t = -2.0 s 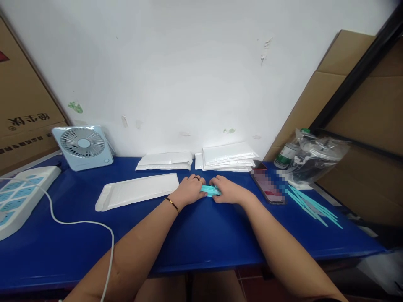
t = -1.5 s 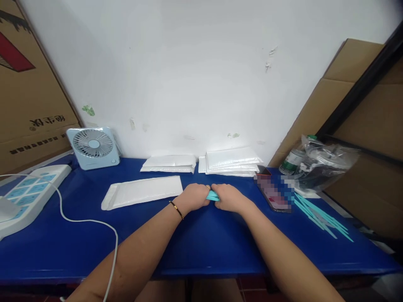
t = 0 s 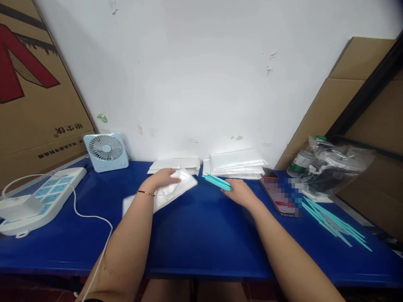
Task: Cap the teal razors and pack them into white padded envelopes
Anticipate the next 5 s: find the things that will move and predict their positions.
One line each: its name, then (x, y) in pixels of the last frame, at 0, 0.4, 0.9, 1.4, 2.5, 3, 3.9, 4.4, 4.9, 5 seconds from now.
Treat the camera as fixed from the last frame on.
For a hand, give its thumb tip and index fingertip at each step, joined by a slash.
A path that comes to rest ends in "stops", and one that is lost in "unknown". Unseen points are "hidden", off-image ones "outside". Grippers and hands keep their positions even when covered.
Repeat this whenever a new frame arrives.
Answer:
white padded envelope: (165, 191) (197, 195) (192, 188) (193, 183) (209, 225) (211, 228) (156, 151) (226, 161) (229, 158) (229, 157)
bunch of teal razors: (219, 183) (233, 171) (230, 181) (224, 179) hidden hidden hidden hidden hidden hidden
left hand: (179, 180)/(176, 173) (177, 189)/(190, 163) (197, 200)/(207, 186) (201, 192)/(206, 179) (207, 257)/(219, 237) (203, 264)/(208, 258) (170, 246)/(168, 225) (177, 245)/(178, 227) (207, 242)/(209, 220) (217, 235)/(221, 213)
right hand: (224, 189)/(224, 188) (235, 180)/(235, 178) (232, 188)/(230, 188) (235, 181)/(232, 179) (228, 252)/(228, 251) (223, 266)/(221, 264) (190, 137)/(194, 142) (228, 149)/(232, 149) unknown

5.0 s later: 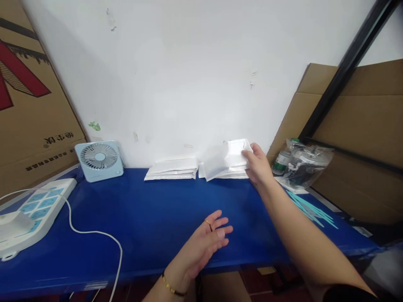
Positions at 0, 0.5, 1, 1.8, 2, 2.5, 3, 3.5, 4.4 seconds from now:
white padded envelope: (227, 159) (207, 177) (211, 165) (176, 160) (179, 150) (158, 197) stops
bunch of teal razors: hidden hidden hidden (224, 192) (221, 194) (216, 201) (223, 202) (226, 206) (220, 206)
left hand: (221, 227)/(221, 210) (205, 166)/(184, 150) (218, 146)/(200, 129) (164, 140)/(153, 130) (192, 157)/(178, 135) (208, 192)/(204, 185) (228, 209)/(220, 193) (223, 222)/(225, 197) (207, 189)/(207, 185)
right hand: (242, 152)/(244, 151) (229, 188)/(223, 186) (221, 185)/(218, 183) (237, 179)/(237, 187) (233, 179)/(234, 188) (223, 183)/(225, 192) (224, 184)/(226, 192) (230, 195)/(227, 193) (230, 192)/(228, 188)

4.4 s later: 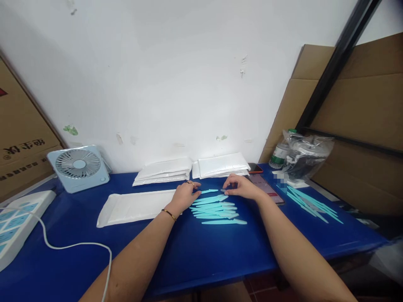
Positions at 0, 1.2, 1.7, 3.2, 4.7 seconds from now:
left hand: (200, 192)/(201, 187) (203, 192)/(202, 195) (202, 195)/(204, 189) (204, 192)/(205, 193) (213, 204)/(209, 202)
right hand: (225, 194)/(224, 189) (221, 191)/(223, 193) (226, 202)/(227, 199) (226, 192)/(227, 191) (230, 208)/(230, 205)

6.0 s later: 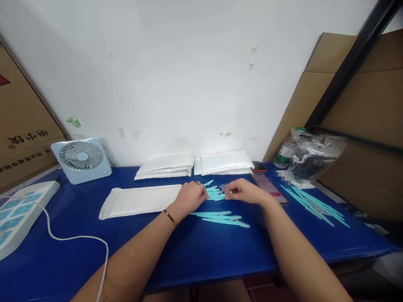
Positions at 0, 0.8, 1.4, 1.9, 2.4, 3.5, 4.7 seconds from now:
teal razor: (226, 221) (226, 221) (226, 221) (226, 221) (229, 222) (203, 176) (212, 220)
teal razor: (220, 217) (220, 217) (221, 215) (211, 188) hidden hidden hidden
left hand: (207, 197)/(205, 199) (208, 199)/(207, 202) (212, 214)/(211, 211) (203, 190)/(201, 195) (222, 223)/(219, 219) (199, 180)/(197, 186) (208, 197)/(211, 199)
right hand: (227, 198)/(228, 199) (226, 205)/(224, 201) (230, 187)/(229, 188) (230, 190)/(229, 192) (234, 182)/(231, 183) (233, 176)/(231, 174) (228, 193)/(229, 194)

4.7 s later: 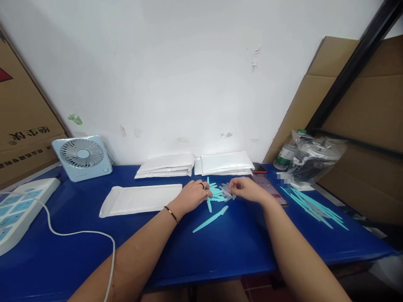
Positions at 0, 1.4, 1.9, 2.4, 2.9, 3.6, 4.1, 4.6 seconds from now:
left hand: (208, 197)/(211, 199) (207, 198)/(206, 199) (209, 206)/(207, 206) (208, 200)/(206, 197) (203, 197)/(202, 199) (204, 186)/(202, 187) stops
right hand: (228, 194)/(229, 194) (232, 200)/(230, 199) (229, 203)/(230, 202) (238, 190)/(234, 190) (237, 197)/(234, 197) (229, 180)/(229, 176) (228, 175)/(225, 175) (228, 178)/(222, 179)

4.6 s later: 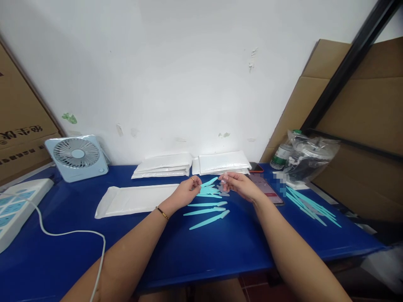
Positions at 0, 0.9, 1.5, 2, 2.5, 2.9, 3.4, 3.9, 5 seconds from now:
left hand: (200, 187)/(201, 187) (201, 187)/(201, 189) (205, 198)/(204, 195) (198, 189)/(198, 191) (198, 180)/(198, 183) (199, 182)/(199, 184) (202, 192)/(200, 193) (197, 191)/(196, 192) (199, 191)/(199, 192)
right hand: (225, 177)/(220, 179) (226, 174)/(226, 178) (226, 194)/(226, 193) (227, 187)/(226, 187) (229, 175)/(228, 175) (221, 179)/(222, 179) (226, 190)/(225, 189) (227, 192)/(228, 192) (223, 188)/(223, 188)

